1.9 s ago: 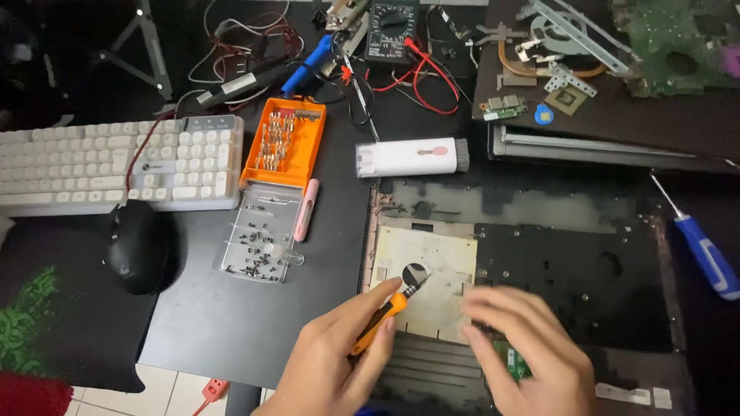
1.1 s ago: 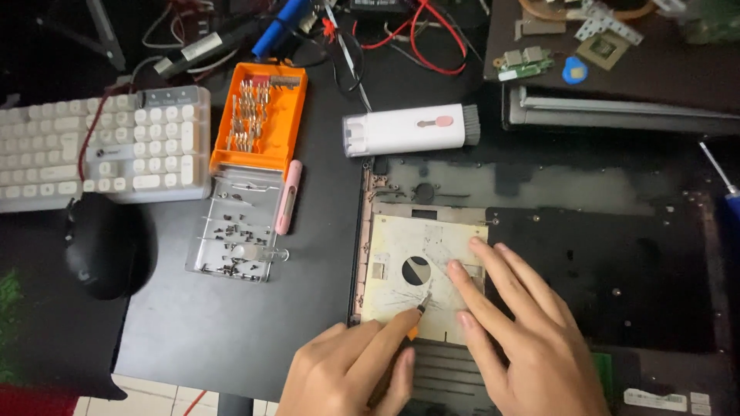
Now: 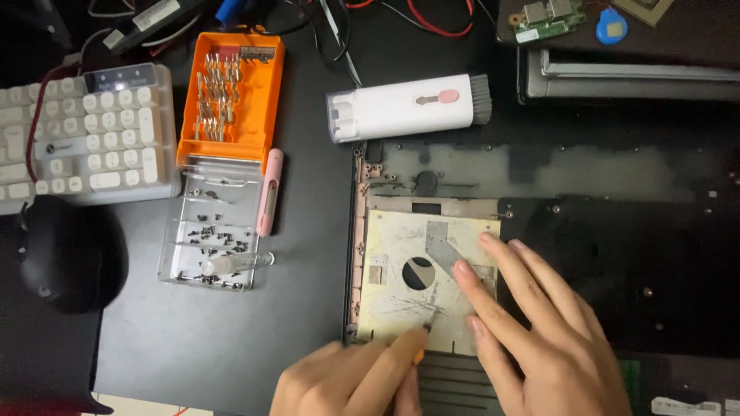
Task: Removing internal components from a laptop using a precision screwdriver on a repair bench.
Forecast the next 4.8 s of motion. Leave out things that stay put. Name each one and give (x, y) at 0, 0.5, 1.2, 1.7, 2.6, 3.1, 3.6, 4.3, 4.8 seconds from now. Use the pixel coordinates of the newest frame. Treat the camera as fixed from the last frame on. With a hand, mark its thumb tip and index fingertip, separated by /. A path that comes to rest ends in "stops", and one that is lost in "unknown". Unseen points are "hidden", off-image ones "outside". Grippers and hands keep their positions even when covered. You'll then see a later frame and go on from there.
orange and black precision screwdriver: (407, 370) (402, 375) (398, 397) (397, 398) (389, 408) (388, 408) (388, 405) (373, 403) (297, 351)
left hand: (404, 352)/(419, 341) (398, 358)/(417, 345) (386, 381)/(412, 365) (388, 383)/(413, 365) (376, 385)/(406, 379) (383, 386)/(408, 374) (383, 385)/(405, 372) (371, 384)/(395, 369) (300, 340)/(314, 305)
right hand: (478, 320)/(457, 269) (475, 320)/(456, 271) (475, 323)/(454, 270) (473, 324)/(456, 272) (473, 324)/(456, 269) (473, 322)/(457, 268) (472, 321)/(455, 269) (473, 323)/(458, 268) (411, 346)/(415, 331)

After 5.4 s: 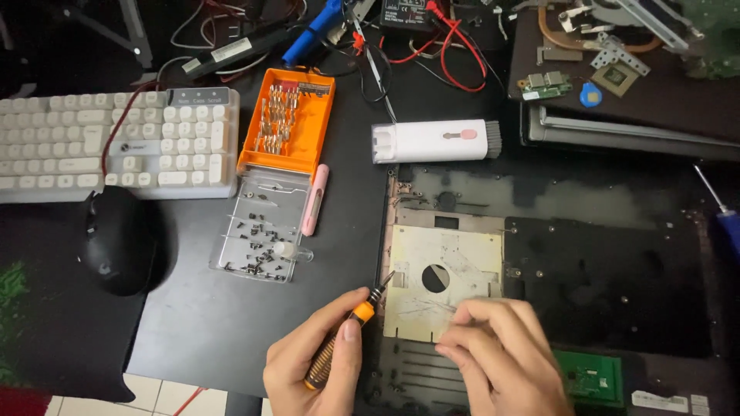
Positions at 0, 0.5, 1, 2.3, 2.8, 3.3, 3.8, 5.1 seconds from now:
orange and black precision screwdriver: (345, 334) (347, 338) (362, 328) (351, 330) (375, 326) (377, 327) (378, 321) (369, 312)
square metal plate with round hole: (444, 284) (444, 284) (444, 284) (453, 266) (440, 270) (438, 271) (446, 269) (449, 269)
left hand: (353, 322)/(365, 297) (355, 324)/(368, 301) (373, 315)/(390, 298) (387, 300)/(366, 322) (396, 315)/(386, 274) (394, 321)/(380, 266) (411, 314)/(389, 264) (386, 288)/(399, 278)
right hand: (443, 341)/(447, 349) (702, 341)/(713, 337) (646, 377)/(648, 322) (504, 285)/(508, 244) (490, 289)/(500, 236) (534, 297)/(533, 266) (500, 316)/(509, 273) (433, 340)/(449, 276)

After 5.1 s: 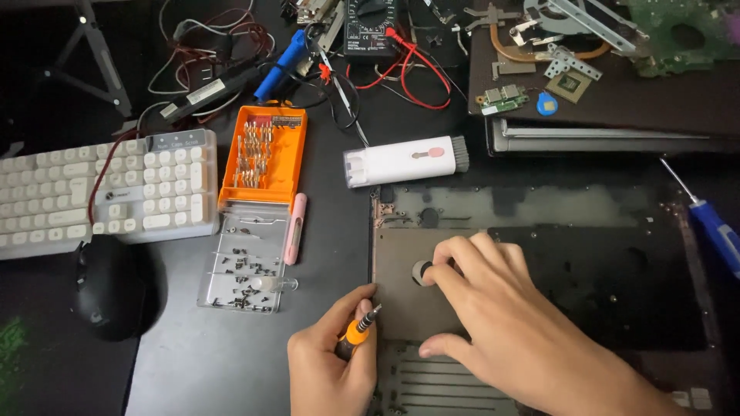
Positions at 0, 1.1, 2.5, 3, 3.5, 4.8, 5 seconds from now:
orange and black precision screwdriver: (354, 335) (377, 344) (380, 350) (372, 352) (339, 346) (381, 359) (383, 356)
left hand: (367, 310)/(381, 298) (398, 323)/(387, 298) (397, 321)/(394, 312) (397, 325)/(397, 316) (334, 365)/(352, 329) (394, 346)/(402, 332) (393, 345)/(402, 331)
right hand: (421, 355)/(429, 291) (437, 330)/(436, 293) outside/(425, 352) outside/(413, 359) outside/(412, 390) (461, 353)/(446, 330) (460, 356)/(445, 326)

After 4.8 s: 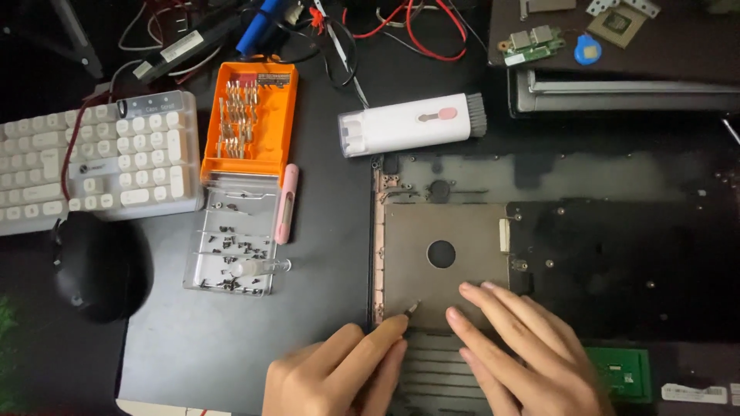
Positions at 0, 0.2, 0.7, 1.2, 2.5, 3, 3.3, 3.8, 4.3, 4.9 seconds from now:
orange and black precision screwdriver: (379, 350) (381, 347) (382, 346) (384, 345) (432, 392) outside (491, 398) (625, 232) (676, 226) (677, 233)
white cleaning brush with pink slider: (412, 125) (412, 125) (412, 125) (412, 125) (412, 125) (412, 125) (412, 125) (412, 125) (423, 117) (477, 282)
left hand: (395, 336)/(404, 321) (393, 335)/(403, 320) (394, 331)/(404, 317) (399, 331)/(406, 317) (457, 395)/(471, 395) (472, 415)/outside (478, 402)/(487, 365) (388, 160)/(349, 100) (408, 140)/(366, 103) (503, 314)/(498, 259)
right hand: (470, 343)/(454, 318) (469, 345)/(452, 313) (470, 341)/(453, 316) (472, 343)/(455, 315) (475, 384)/(467, 378) (497, 405)/outside (522, 410)/(490, 393) (690, 240)/(685, 229) outside (508, 328)/(502, 278)

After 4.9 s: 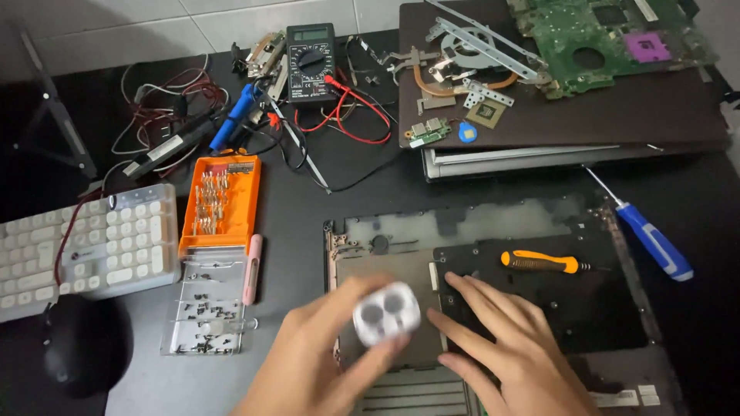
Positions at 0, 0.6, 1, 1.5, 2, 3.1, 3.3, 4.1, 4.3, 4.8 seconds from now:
white cleaning brush with pink slider: (388, 315) (391, 337) (399, 301) (392, 269) (385, 254) (343, 332) (374, 329) (435, 316) (431, 330) (335, 305)
left hand: (406, 337)/(400, 296) (412, 360)/(404, 315) (416, 324)/(408, 277) (401, 277)/(394, 257) (394, 274)/(394, 238) (364, 353)/(361, 315) (382, 355)/(384, 316) (433, 326)/(430, 290) (430, 350)/(422, 303) (347, 321)/(324, 278)
right hand: (443, 358)/(429, 314) (445, 357)/(429, 315) (447, 351)/(437, 320) (445, 346)/(439, 320) (446, 347)/(437, 318) (447, 348)/(433, 323) (449, 348)/(434, 325) (468, 334)/(451, 305) (469, 334)/(450, 304) (441, 363)/(433, 322)

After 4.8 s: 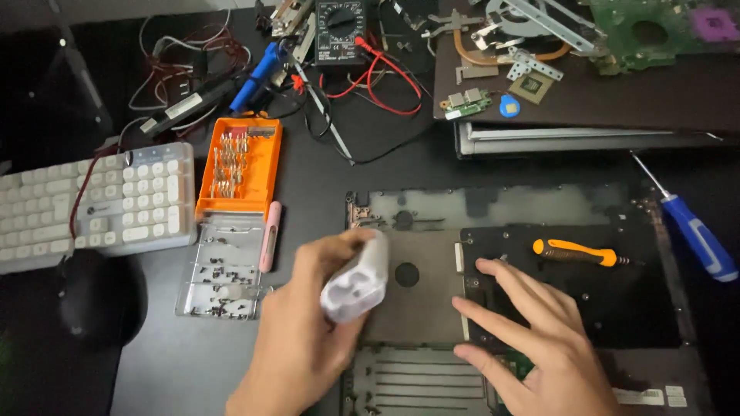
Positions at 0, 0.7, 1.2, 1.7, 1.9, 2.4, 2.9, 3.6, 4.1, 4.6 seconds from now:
white cleaning brush with pink slider: (360, 280) (449, 247) (453, 303) (440, 296) (448, 284) (445, 284) (444, 284) (438, 289) (361, 237) (372, 265)
left hand: (371, 297)/(349, 251) (461, 269)/(447, 239) (458, 321)/(453, 290) (444, 320)/(430, 264) (385, 316)/(369, 282) (246, 296)/(245, 293) (31, 302)/(23, 284) (419, 290)/(415, 258) (394, 271)/(382, 252) (389, 285)/(383, 254)
right hand: (462, 348)/(457, 305) (460, 346)/(461, 309) (469, 335)/(484, 285) (460, 371)/(469, 291) (460, 374)/(452, 308) (460, 366)/(455, 306) (462, 360)/(453, 305) (452, 356)/(441, 312) (441, 363)/(444, 317) (446, 354)/(446, 325)

